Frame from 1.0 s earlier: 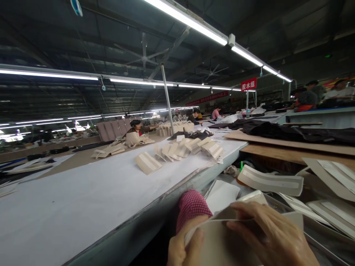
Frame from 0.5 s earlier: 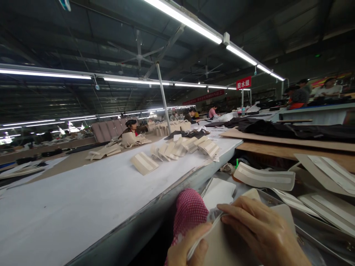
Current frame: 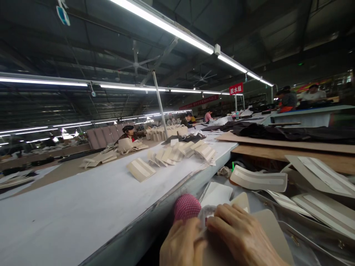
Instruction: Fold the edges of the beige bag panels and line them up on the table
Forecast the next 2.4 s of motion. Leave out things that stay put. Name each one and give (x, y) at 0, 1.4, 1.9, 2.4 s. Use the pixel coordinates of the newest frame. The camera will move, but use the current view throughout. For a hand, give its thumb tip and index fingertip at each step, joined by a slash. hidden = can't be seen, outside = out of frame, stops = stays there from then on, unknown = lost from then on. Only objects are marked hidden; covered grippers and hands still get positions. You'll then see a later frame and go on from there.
beige bag panel: (244, 248) (220, 229) (217, 230) (222, 230)
right hand: (216, 219)/(213, 237) (230, 193)/(240, 204) unknown

